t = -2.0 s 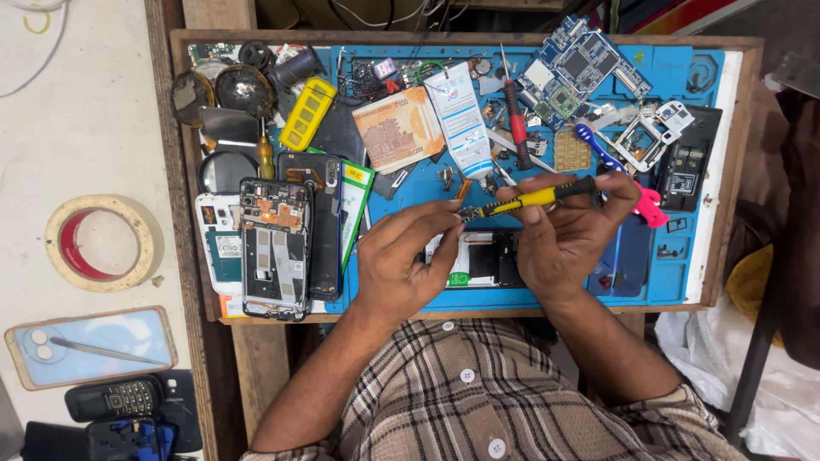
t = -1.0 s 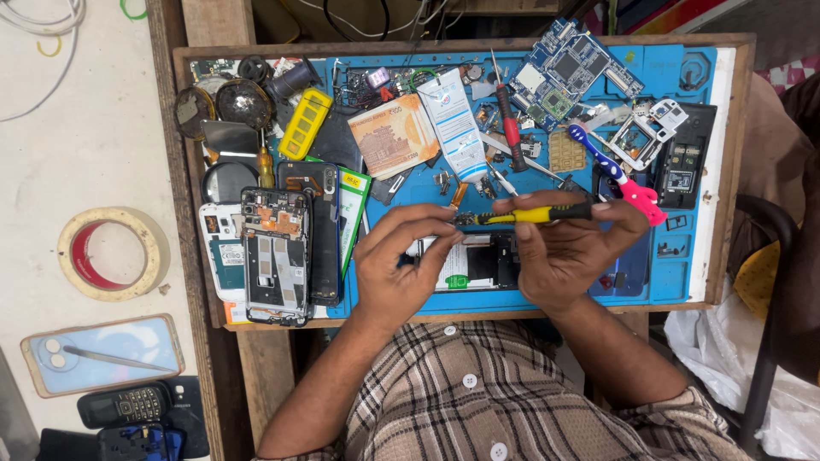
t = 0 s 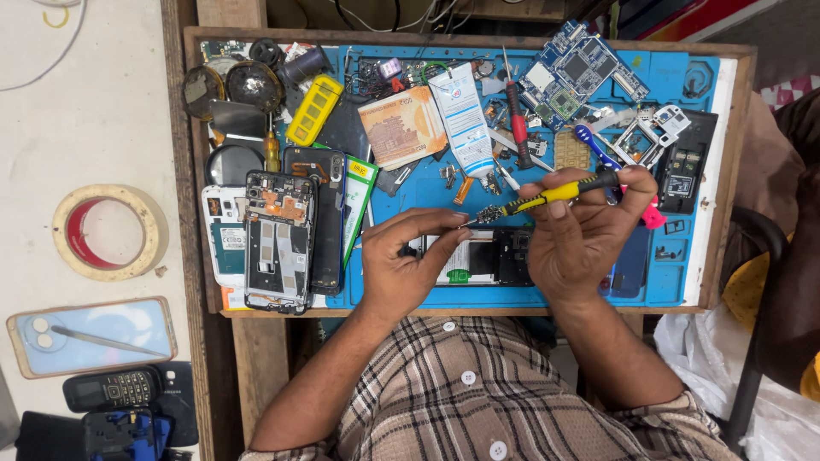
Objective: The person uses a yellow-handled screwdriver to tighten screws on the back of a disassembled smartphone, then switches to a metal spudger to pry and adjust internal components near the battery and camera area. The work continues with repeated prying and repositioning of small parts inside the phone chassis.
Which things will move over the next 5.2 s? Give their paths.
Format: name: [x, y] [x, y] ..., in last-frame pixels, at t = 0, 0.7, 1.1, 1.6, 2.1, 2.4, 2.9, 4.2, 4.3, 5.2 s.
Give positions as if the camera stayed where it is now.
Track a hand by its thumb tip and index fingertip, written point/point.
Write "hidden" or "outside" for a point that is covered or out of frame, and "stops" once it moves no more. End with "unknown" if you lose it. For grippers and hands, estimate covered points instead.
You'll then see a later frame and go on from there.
yellow and black screwdriver: [557, 193] [553, 230] [550, 236] [544, 246] [627, 245] [612, 255] [609, 251] [479, 260] [476, 261] [466, 262]
left hand: [462, 232]/[459, 219] [453, 232]/[449, 222] [452, 232]/[450, 224] [457, 233]/[455, 222] [520, 230]/[526, 221] [510, 232]/[528, 217] [509, 235]/[527, 222] [430, 298]/[400, 257] stops
right hand: [558, 200]/[614, 177] [539, 236]/[618, 226] [537, 239]/[612, 234] [529, 249]/[601, 263] [600, 241]/[701, 264] [588, 248]/[685, 269] [575, 248]/[667, 270] [466, 266]/[515, 263] [464, 269]/[510, 264] [455, 273]/[500, 252]

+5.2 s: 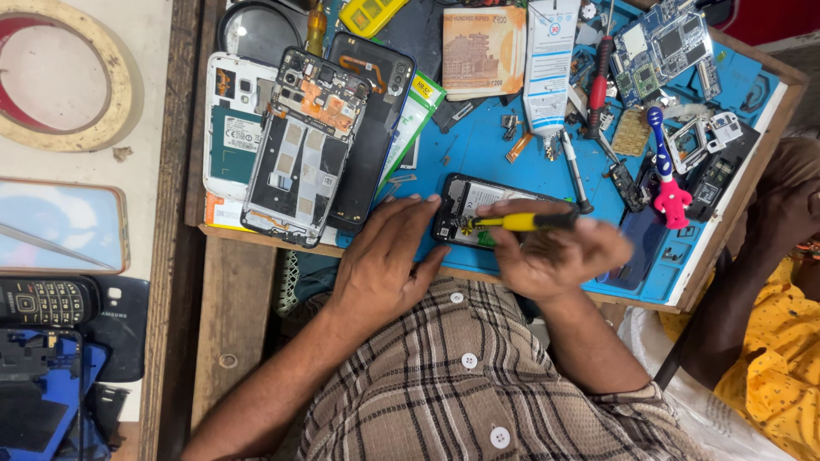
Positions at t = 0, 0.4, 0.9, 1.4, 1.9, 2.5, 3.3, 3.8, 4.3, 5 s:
yellow and black screwdriver: [520, 222] [533, 203] [533, 215] [531, 237] [520, 242] [510, 261] [516, 234] [506, 232] [500, 233] [485, 226]
left hand: [445, 253]/[432, 201] [442, 237]/[440, 223] [447, 240]/[448, 229] [445, 234]/[444, 228] [441, 234]/[443, 227] [446, 241]/[449, 232] [448, 247]/[436, 194] [443, 248]/[438, 197] [445, 248]/[439, 198] [444, 245]/[433, 195]
right hand: [496, 231]/[576, 219] [510, 216]/[591, 186] [507, 227]/[590, 199] [508, 243]/[584, 239] [500, 250]/[570, 250] [485, 264]/[534, 254] [493, 234]/[560, 250] [486, 233]/[549, 248] [473, 233]/[539, 246] [470, 237]/[507, 211]

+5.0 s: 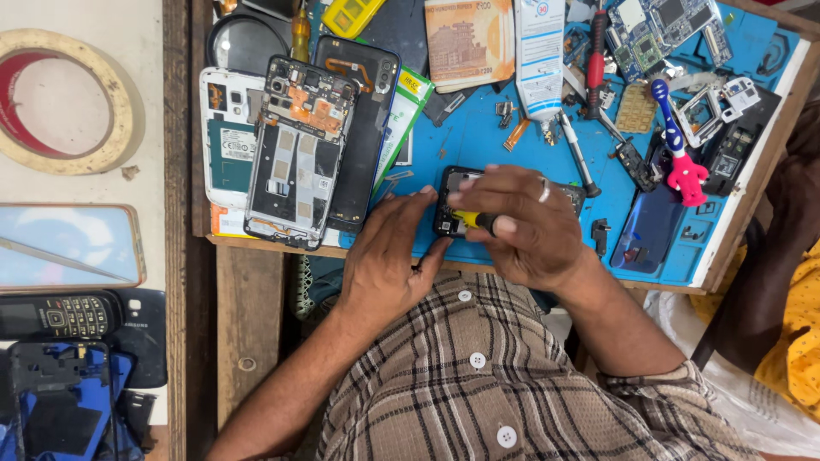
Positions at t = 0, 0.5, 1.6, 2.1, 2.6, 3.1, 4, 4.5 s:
yellow and black screwdriver: [475, 220] [472, 220] [681, 212] [659, 187] [641, 183] [623, 179] stops
black opened smartphone with green-stickered battery: [507, 209] [507, 209] [535, 206] [537, 211] [516, 180] [519, 177] [508, 181] [522, 179]
thin metal prying tweezers: [594, 108] [594, 108] [594, 108] [594, 108] [593, 89] [616, 123] [703, 187] [614, 217]
small green and red screwdriver: [416, 268] hidden [486, 180] [543, 188] [543, 188] [543, 188] [543, 188] hidden
left hand: [444, 241]/[426, 192] [443, 240]/[423, 189] [540, 239]/[571, 161] [571, 232]/[570, 176] [548, 154]/[551, 117] [538, 165]/[581, 115] [533, 175]/[570, 128] [494, 104]/[589, 96]
right hand: [464, 232]/[490, 205] [456, 233]/[491, 214] [664, 225]/[711, 162] [649, 199]/[684, 139] [629, 128]/[649, 109] [638, 139]/[659, 129] [682, 196]/[686, 185] [612, 186]/[626, 181]

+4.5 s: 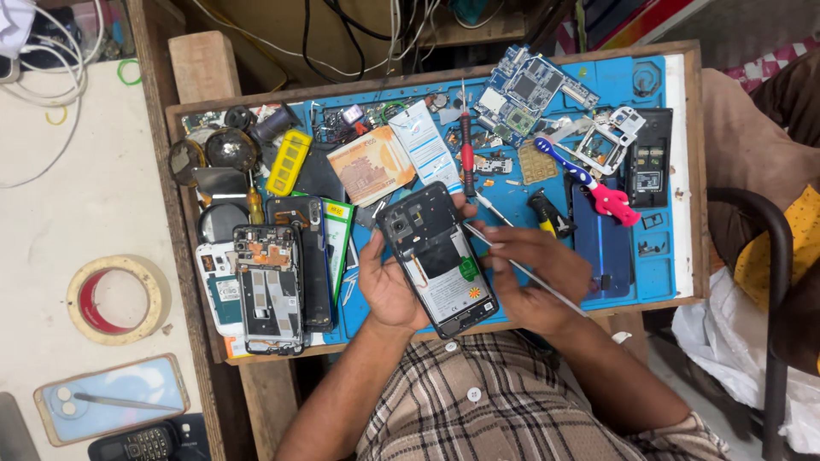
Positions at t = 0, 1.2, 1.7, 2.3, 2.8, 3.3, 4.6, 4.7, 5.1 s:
black opened smartphone with green-stickered battery: [438, 260] [451, 272] [448, 285] [450, 291] [450, 286] [453, 286] [455, 300] stops
thin metal prying tweezers: [525, 269] [509, 258] [522, 238] [522, 246] [532, 256] [538, 261] [497, 258] [495, 263] [496, 275]
left hand: [370, 229]/[449, 193] [379, 236]/[456, 203] [384, 238]/[465, 211] [390, 239]/[473, 220] [389, 241]/[472, 225] [394, 240]/[477, 225] [409, 245]/[474, 264] [411, 241]/[466, 253] [413, 251]/[458, 259]
right hand: [493, 251]/[499, 246] [481, 234]/[487, 231] [486, 229]/[490, 226] [484, 236]/[485, 231] [488, 237]/[498, 232] [494, 238]/[503, 235] [440, 258]/[451, 253] [443, 256]/[453, 255] [450, 266]/[451, 260]

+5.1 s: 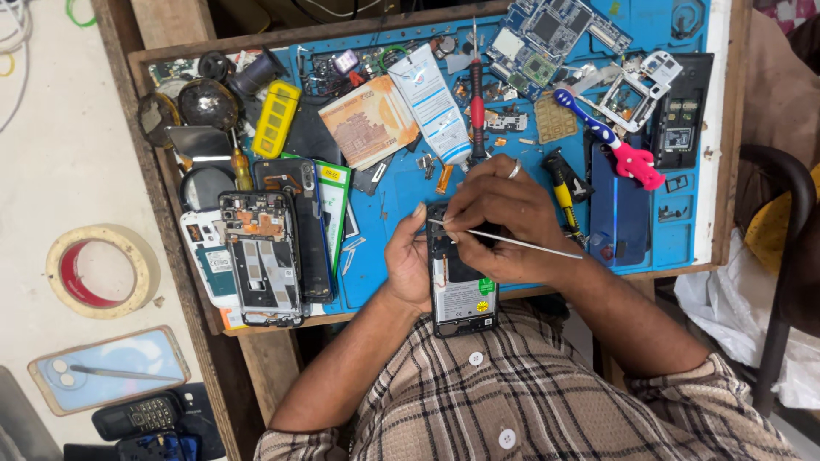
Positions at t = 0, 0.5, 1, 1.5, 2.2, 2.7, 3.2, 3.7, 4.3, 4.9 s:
right hand: [457, 232]/[458, 225] [453, 219]/[459, 219] [447, 224]/[459, 225] [445, 218]/[452, 217] [465, 232]/[474, 220] [452, 237]/[463, 228] [448, 224]/[464, 225] [453, 222]/[470, 223] [456, 234]/[470, 229] [449, 233]/[468, 228]

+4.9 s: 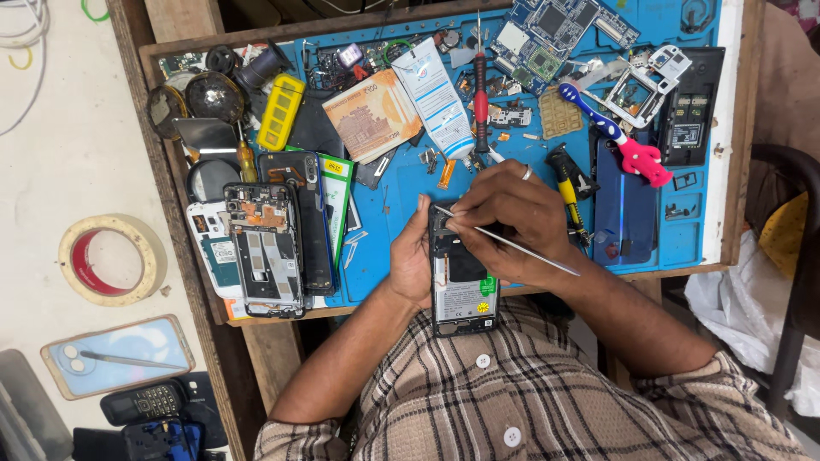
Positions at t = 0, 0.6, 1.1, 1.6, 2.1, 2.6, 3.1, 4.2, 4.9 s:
black opened smartphone with green-stickered battery: [464, 268] [465, 264] [466, 266] [465, 264] [462, 255] [467, 254] [465, 261] [465, 259] [442, 252]
thin metal prying tweezers: [507, 242] [533, 222] [469, 215] [525, 220] [555, 212] [552, 227] [554, 226] [572, 211] [529, 242]
left hand: [420, 197]/[475, 214] [418, 197]/[489, 218] [421, 195]/[489, 212] [417, 190]/[498, 204] [399, 185]/[499, 184] [403, 186]/[498, 182] [407, 189]/[498, 198] [409, 191]/[501, 197] [382, 186]/[449, 189]
right hand: [451, 226]/[469, 221] [463, 199]/[470, 187] [450, 203]/[445, 192] [490, 198]/[495, 193] [526, 197]/[536, 178] [516, 211]/[524, 201] [517, 209]/[521, 206] [524, 187]/[522, 180] [508, 258]/[505, 234]

